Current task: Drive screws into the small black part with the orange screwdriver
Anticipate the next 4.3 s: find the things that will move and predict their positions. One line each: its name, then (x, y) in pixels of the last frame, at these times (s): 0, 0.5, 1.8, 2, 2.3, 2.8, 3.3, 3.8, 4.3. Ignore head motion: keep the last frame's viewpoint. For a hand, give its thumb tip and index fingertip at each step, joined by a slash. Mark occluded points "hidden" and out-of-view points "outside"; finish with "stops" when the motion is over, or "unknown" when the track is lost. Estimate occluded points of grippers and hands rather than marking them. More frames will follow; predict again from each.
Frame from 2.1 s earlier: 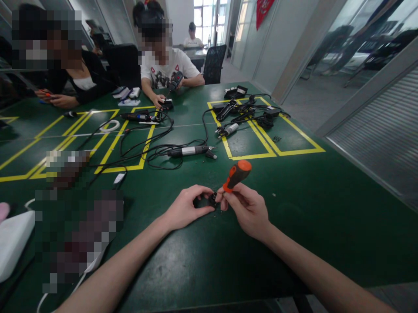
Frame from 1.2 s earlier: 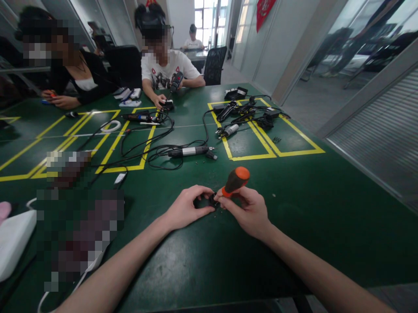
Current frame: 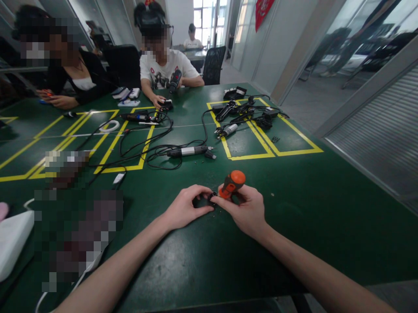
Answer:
orange and black screwdriver: (231, 185) (227, 201) (231, 181) (231, 175) (233, 182) (231, 182) (233, 179) stops
right hand: (211, 194)/(220, 201) (213, 201)/(216, 210) (216, 194)/(218, 200) (220, 192)/(216, 198) (220, 193)/(220, 199) (220, 194)/(219, 201) (221, 191)/(219, 197) stops

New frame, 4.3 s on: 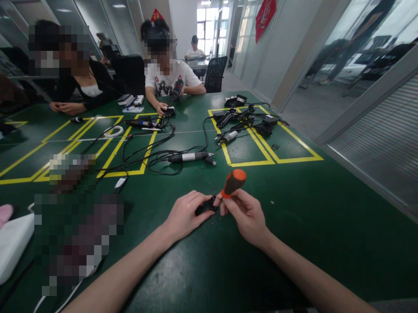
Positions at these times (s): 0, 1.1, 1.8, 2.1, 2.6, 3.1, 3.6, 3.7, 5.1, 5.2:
orange and black screwdriver: (232, 184) (232, 193) (220, 173) (228, 177) (221, 173) (222, 176) (210, 178) (211, 175) (212, 169) (214, 170)
small black part: (208, 206) (207, 203) (209, 200) (209, 201) (210, 201) (207, 199) (209, 201) (211, 201) (218, 199) (218, 199)
left hand: (212, 212)/(211, 207) (211, 207)/(212, 203) (214, 206)/(213, 199) (214, 207)/(213, 199) (212, 211)/(215, 197) (213, 208)/(211, 196) (213, 210)/(218, 202) (217, 212)/(219, 201) (206, 175)/(211, 149) (212, 168)/(217, 145)
right hand: (223, 198)/(220, 203) (218, 202)/(217, 201) (216, 190)/(214, 193) (214, 191)/(218, 194) (216, 191)/(212, 174) (218, 190)/(217, 191) (213, 193)/(206, 189) (214, 191)/(207, 188) (212, 185)/(212, 179) (212, 184)/(212, 179)

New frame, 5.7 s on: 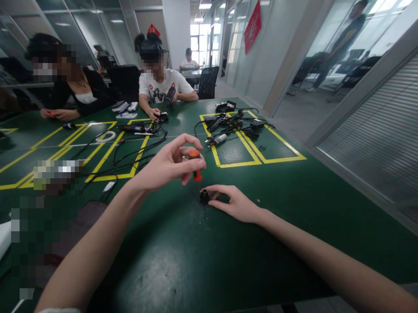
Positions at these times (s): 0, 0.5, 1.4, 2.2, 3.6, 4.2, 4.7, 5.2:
left hand: (209, 163)/(201, 152) (202, 152)/(202, 157) (198, 145)/(207, 161) (200, 149)/(201, 157) (203, 152)/(208, 164) (201, 149)/(208, 160) (203, 155)/(212, 159) (205, 160)/(213, 157)

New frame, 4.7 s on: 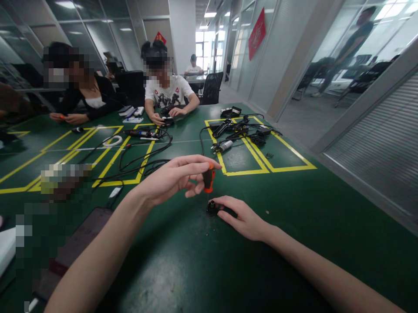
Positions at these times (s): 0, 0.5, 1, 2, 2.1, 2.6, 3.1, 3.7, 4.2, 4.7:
left hand: (213, 167)/(221, 170) (215, 173)/(223, 168) (219, 181)/(223, 171) (214, 180)/(222, 169) (215, 182)/(223, 170) (216, 185)/(210, 167) (208, 178)/(224, 168) (213, 181)/(221, 170) (216, 185)/(222, 172) (216, 181)/(219, 171)

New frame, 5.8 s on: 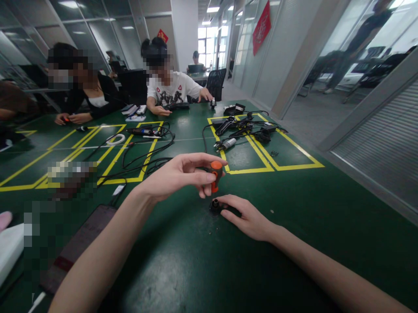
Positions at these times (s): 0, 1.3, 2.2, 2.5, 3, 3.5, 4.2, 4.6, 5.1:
left hand: (221, 179)/(227, 167) (222, 179)/(220, 170) (222, 180)/(219, 170) (220, 181)/(227, 169) (223, 182)/(220, 170) (219, 178)/(229, 171) (220, 180)/(215, 168) (220, 178)/(223, 171) (218, 176)/(228, 170)

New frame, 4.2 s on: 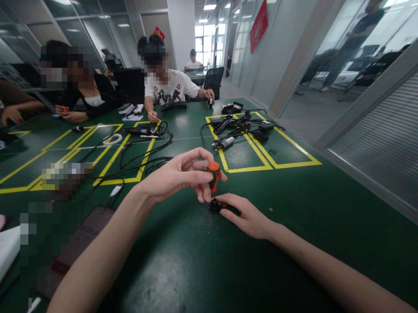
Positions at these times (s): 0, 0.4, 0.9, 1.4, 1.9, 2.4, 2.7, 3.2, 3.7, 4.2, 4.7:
left hand: (218, 179)/(214, 167) (219, 177)/(221, 169) (216, 175)/(227, 169) (219, 181)/(219, 169) (216, 177)/(228, 171) (216, 179)/(218, 171) (220, 180)/(214, 169) (217, 173)/(225, 166) (217, 177)/(216, 166) (212, 158)/(222, 165) (224, 166)/(220, 163)

